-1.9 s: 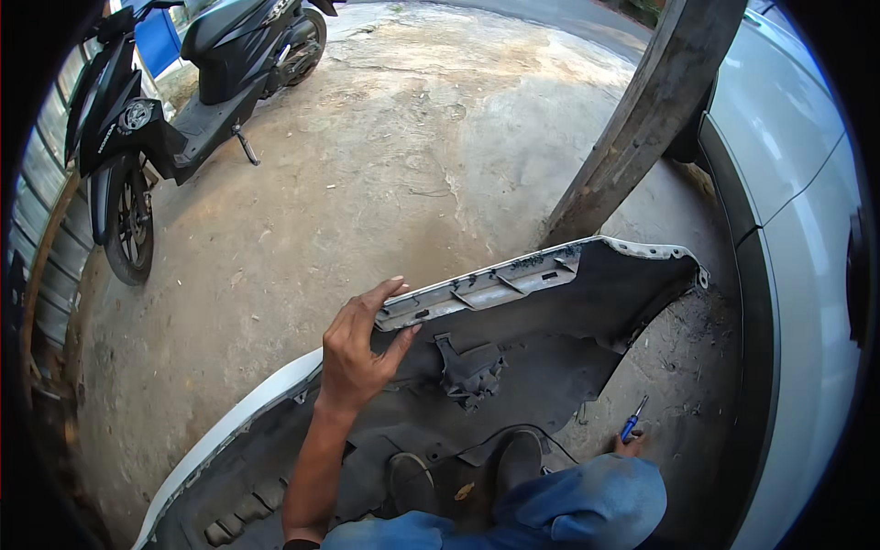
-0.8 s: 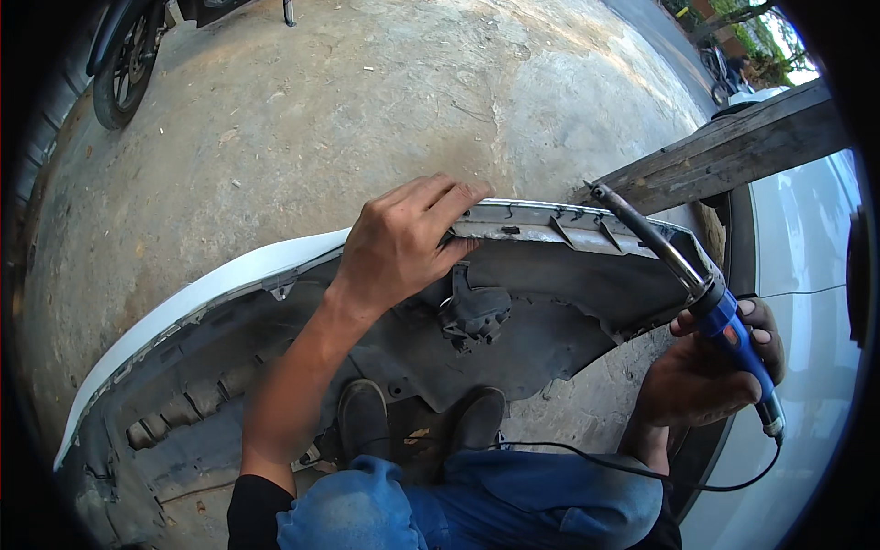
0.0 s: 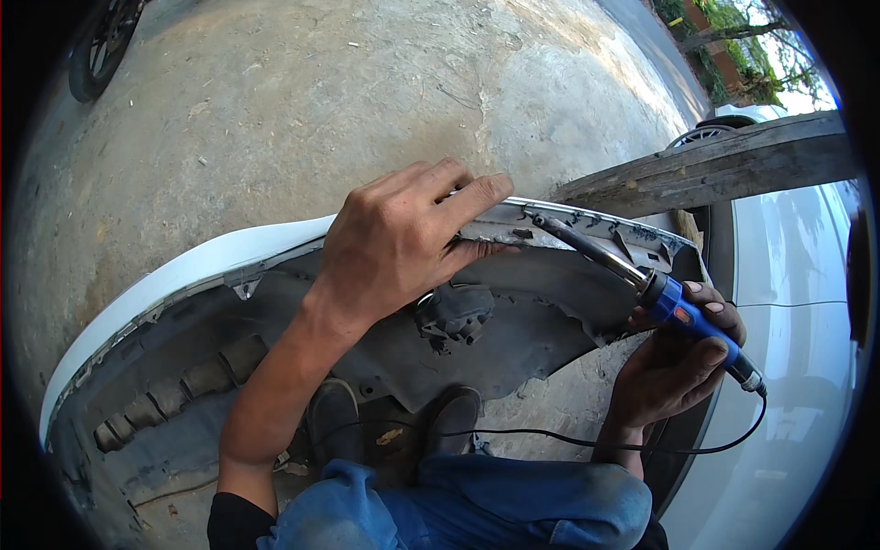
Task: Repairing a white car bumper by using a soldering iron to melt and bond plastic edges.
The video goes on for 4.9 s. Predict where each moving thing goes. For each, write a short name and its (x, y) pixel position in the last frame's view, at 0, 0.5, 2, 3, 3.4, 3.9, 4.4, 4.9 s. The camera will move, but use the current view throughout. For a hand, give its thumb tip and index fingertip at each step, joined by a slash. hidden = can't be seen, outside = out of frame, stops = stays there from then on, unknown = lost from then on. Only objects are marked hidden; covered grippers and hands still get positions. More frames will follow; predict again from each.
blue soldering iron: (659, 294) (658, 293) (640, 316) (638, 316) (634, 317) (725, 315) (703, 317) (692, 328)
white car bumper: (377, 341) (377, 340) (374, 343) (376, 342) (376, 343) (403, 336) (433, 334) (454, 340)
left hand: (490, 247)/(502, 187) (491, 248)/(505, 184) (487, 248)/(500, 186) (481, 243)/(531, 195) (475, 240)/(530, 199) (484, 265)/(511, 224) (469, 246)/(485, 220) (482, 215)/(477, 196)
right hand: (723, 354)/(707, 305) (722, 354)/(707, 308) (666, 390)/(679, 356) (666, 391)/(675, 357) (661, 397)/(673, 359) (730, 389)/(744, 356) (720, 390)/(726, 341) (708, 401)/(714, 353)

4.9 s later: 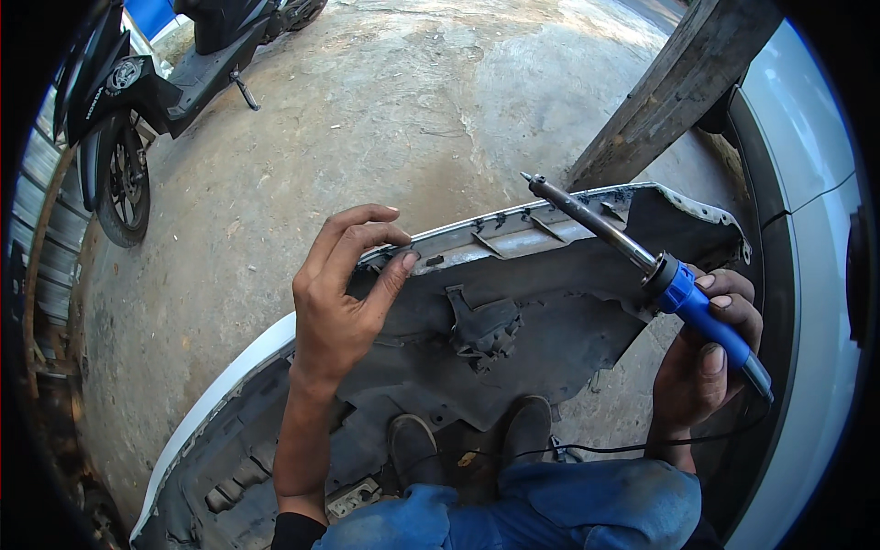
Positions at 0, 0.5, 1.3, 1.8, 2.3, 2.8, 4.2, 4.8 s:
blue soldering iron: (667, 282) (660, 287) (655, 289) (655, 289) (619, 303) (610, 305) (618, 300) (602, 307)
left hand: (411, 256)/(400, 243) (412, 256)/(405, 248) (425, 239)/(413, 230) (430, 239)/(420, 228) (424, 251)/(410, 236) (426, 253)/(415, 249) (429, 245)/(422, 230) (425, 246)/(426, 229)
right hand: (711, 368)/(714, 302) (702, 368)/(701, 305) (698, 368)/(700, 305) (699, 372)/(700, 305) (677, 378)/(667, 321) (665, 371)/(658, 321) (673, 370)/(663, 315) (659, 378)/(649, 319)

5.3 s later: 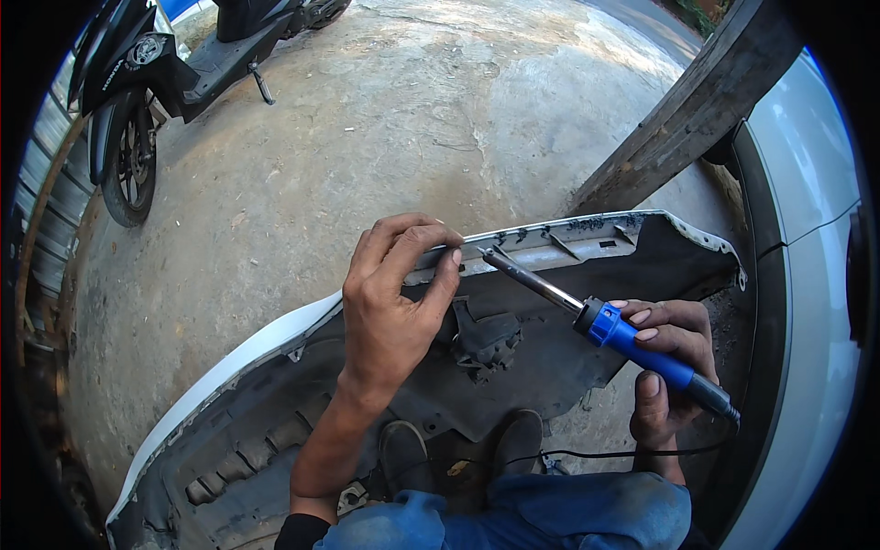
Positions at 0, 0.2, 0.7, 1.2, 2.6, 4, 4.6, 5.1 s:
blue soldering iron: (597, 320) (582, 319) (576, 314) (574, 313) (570, 310) (575, 296) stops
white car bumper: (415, 371) (409, 374) (400, 375) (398, 376) (395, 377) (387, 386) stops
left hand: (450, 258)/(450, 240) (446, 254)/(443, 235) (456, 253)/(440, 231) (453, 251)/(436, 224) (451, 255)/(438, 237) stops
right hand: (642, 381)/(640, 335) (620, 378)/(621, 336) (615, 375)/(616, 331) (613, 377)/(614, 330) (603, 364)/(609, 327) (612, 352)/(617, 303) stops

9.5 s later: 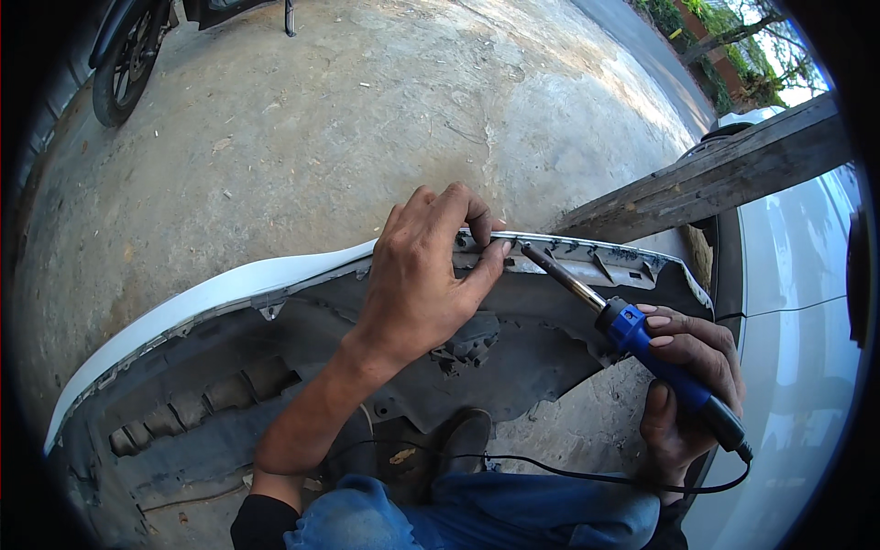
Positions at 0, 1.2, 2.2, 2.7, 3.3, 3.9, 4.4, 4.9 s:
white car bumper: (384, 366) (385, 364) (408, 353) stops
left hand: (495, 247)/(479, 232) (491, 249)/(478, 233) (490, 271)/(496, 213) (491, 285)/(493, 227) unknown
right hand: (643, 381)/(655, 340) (645, 370)/(656, 328) (626, 377)/(646, 328) (626, 375)/(648, 327) (619, 385)/(638, 343) stops

